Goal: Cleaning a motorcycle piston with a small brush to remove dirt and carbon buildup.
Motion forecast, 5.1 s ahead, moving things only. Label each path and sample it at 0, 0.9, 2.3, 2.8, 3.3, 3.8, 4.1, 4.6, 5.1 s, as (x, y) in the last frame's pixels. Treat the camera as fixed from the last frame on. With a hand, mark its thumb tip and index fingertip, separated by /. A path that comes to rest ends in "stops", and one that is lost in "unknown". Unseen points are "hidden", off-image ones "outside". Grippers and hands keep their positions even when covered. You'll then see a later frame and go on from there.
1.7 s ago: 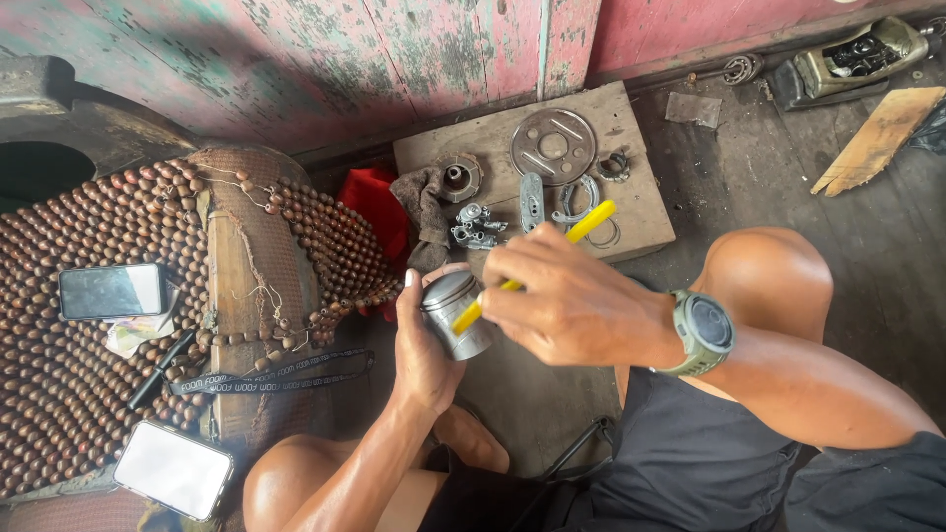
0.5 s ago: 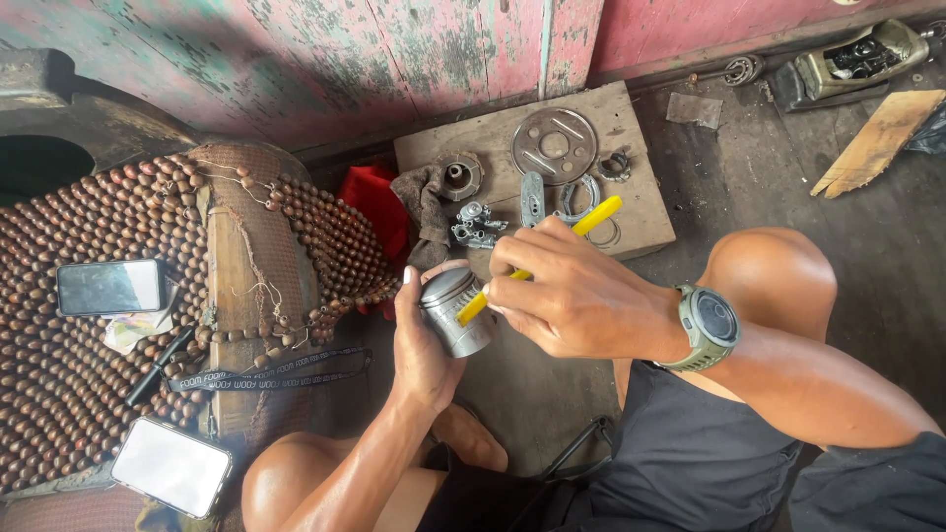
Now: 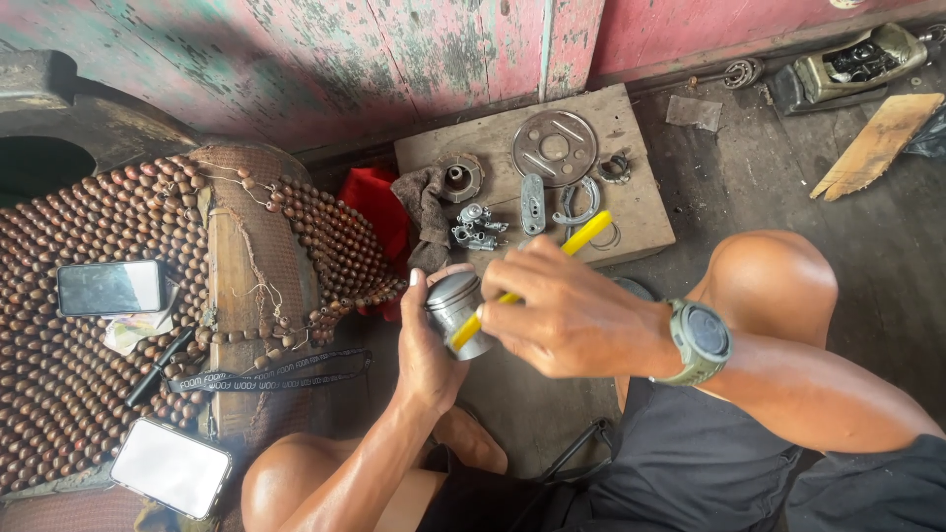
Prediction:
right hand: (488, 320)/(486, 331) (494, 313)/(495, 324) (498, 312)/(501, 324) (496, 325)/(502, 337) (499, 322)/(504, 331) (495, 331)/(500, 340) (496, 329)/(500, 336) (501, 308)/(503, 316) (496, 327)/(503, 335)

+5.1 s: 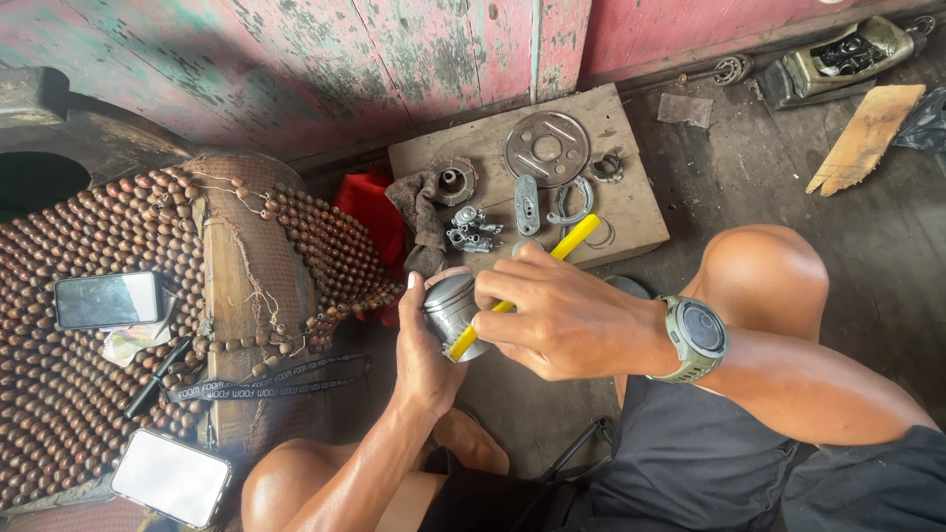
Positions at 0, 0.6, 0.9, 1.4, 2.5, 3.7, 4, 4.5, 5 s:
silver metal piston: (457, 316) (458, 316) (457, 317) (464, 312) (540, 273) stops
yellow toothbrush: (522, 288) (524, 285) (528, 285) (544, 272) (638, 246) (630, 245) (636, 242) (634, 239) (627, 246)
left hand: (414, 280)/(467, 268) (415, 281)/(468, 267) (415, 283)/(468, 268) (422, 277)/(477, 267) (500, 219)/(555, 218) stops
right hand: (487, 328)/(494, 336) (488, 324)/(491, 333) (492, 324)/(495, 336) (501, 313)/(505, 325) (586, 278)/(590, 290) (582, 277)/(582, 293) (587, 271)/(583, 286) (585, 271)/(577, 281) (581, 279)/(577, 296)

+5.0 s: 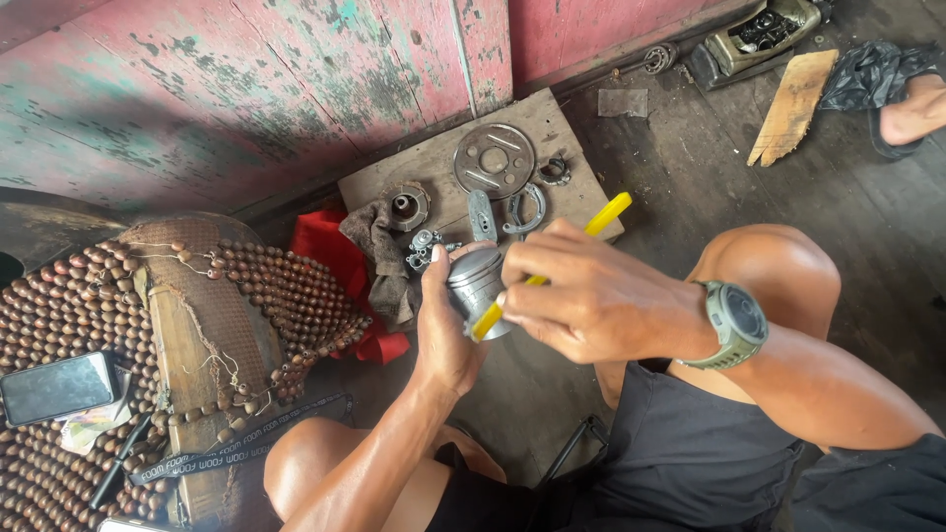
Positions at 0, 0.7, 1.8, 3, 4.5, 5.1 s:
yellow toothbrush: (550, 266) (549, 268) (546, 268) (563, 246) (552, 252) (539, 270)
right hand: (512, 305)/(510, 323) (511, 308)/(505, 326) (512, 307)/(504, 321) (522, 285)/(517, 299) (513, 288)/(512, 303) (504, 309)/(498, 326)

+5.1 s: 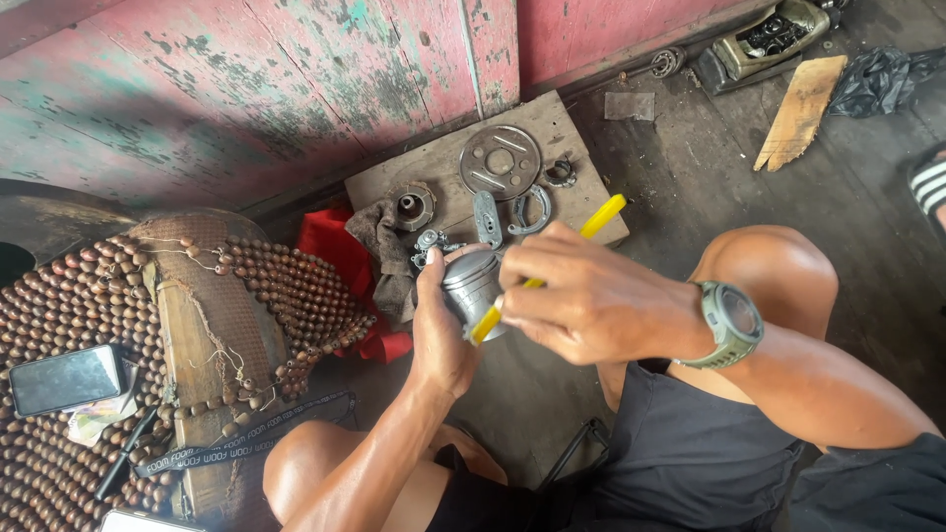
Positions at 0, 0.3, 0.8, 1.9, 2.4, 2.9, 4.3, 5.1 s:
yellow toothbrush: (547, 269) (541, 281) (557, 254) (561, 250) (547, 272) (564, 245) (561, 242) (542, 273)
right hand: (511, 307)/(505, 324) (508, 317)/(507, 332) (517, 295)/(511, 308) (520, 290)/(515, 303) (514, 310)/(510, 326) (524, 282)/(525, 296) (516, 283)/(520, 292) (505, 312)/(504, 323)

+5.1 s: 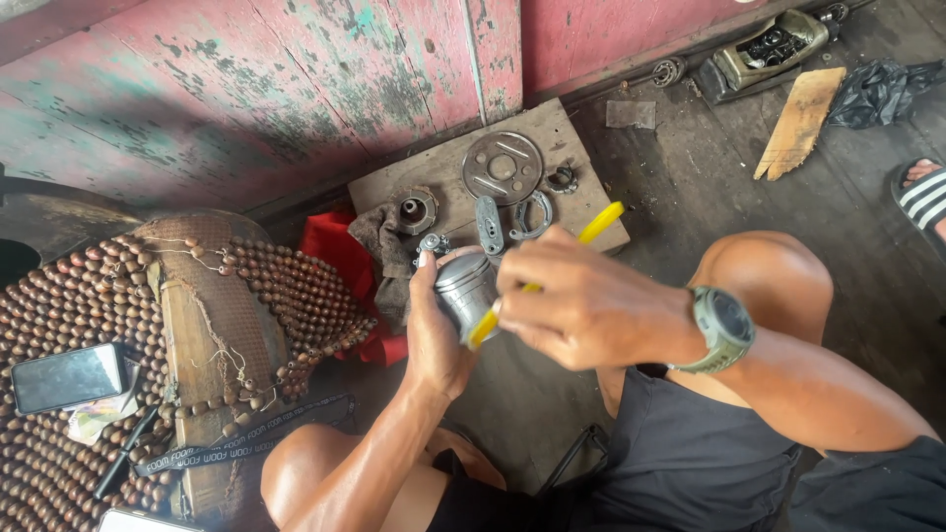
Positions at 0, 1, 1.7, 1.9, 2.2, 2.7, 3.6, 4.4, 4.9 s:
yellow toothbrush: (544, 276) (560, 250) (550, 267) (566, 233) (564, 238) (553, 254) (567, 230) (570, 249) (572, 232)
left hand: (423, 259)/(481, 245) (428, 255)/(483, 243) (431, 258)/(486, 245) (432, 254)/(493, 244) (429, 255)/(486, 243) (424, 255)/(484, 243) (514, 313)/(461, 250) (510, 303)/(463, 235) (510, 299)/(465, 243)
right hand: (506, 314)/(506, 325) (512, 299)/(529, 305) (509, 312)/(535, 320) (525, 269)/(547, 282) (524, 278)/(540, 287) (516, 297)/(534, 305) (528, 263)/(546, 265) (522, 288)/(541, 295) (523, 268)/(543, 277)

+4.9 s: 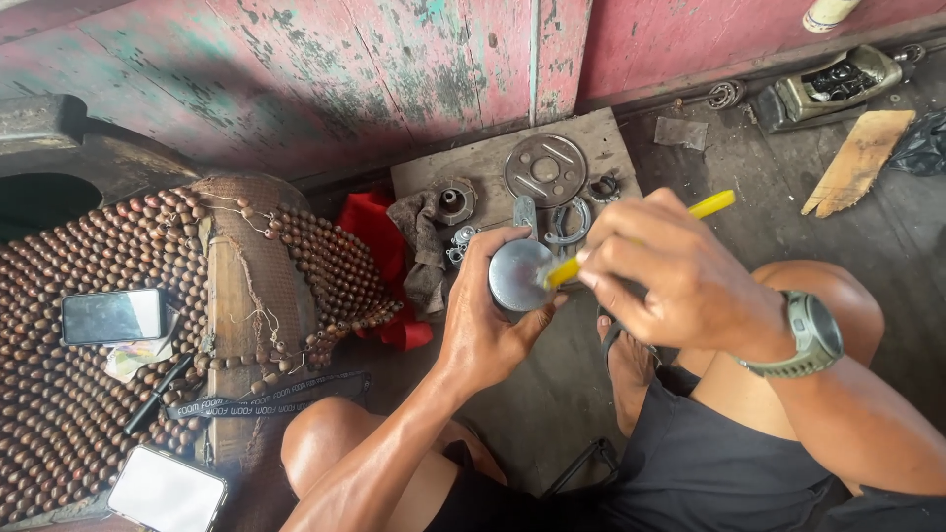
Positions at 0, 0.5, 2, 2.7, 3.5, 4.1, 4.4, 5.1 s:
silver metal piston: (523, 276) (527, 274) (580, 264) (605, 263) (597, 263) (585, 261) stops
yellow toothbrush: (639, 238) (613, 261) (713, 244) (727, 263) (714, 247) (714, 233) (711, 238) (708, 238)
left hand: (561, 297)/(525, 235) (565, 298)/(530, 234) (619, 296)/(588, 219) (639, 298)/(616, 219) (637, 297)/(608, 219) (626, 293)/(593, 217) stops
right hand: (582, 267)/(601, 279) (560, 296)/(587, 304) (652, 264)/(667, 279) (668, 284)/(688, 305) (654, 273)/(672, 290) (660, 248)/(671, 264) (651, 259)/(661, 270) (649, 260)/(660, 274)

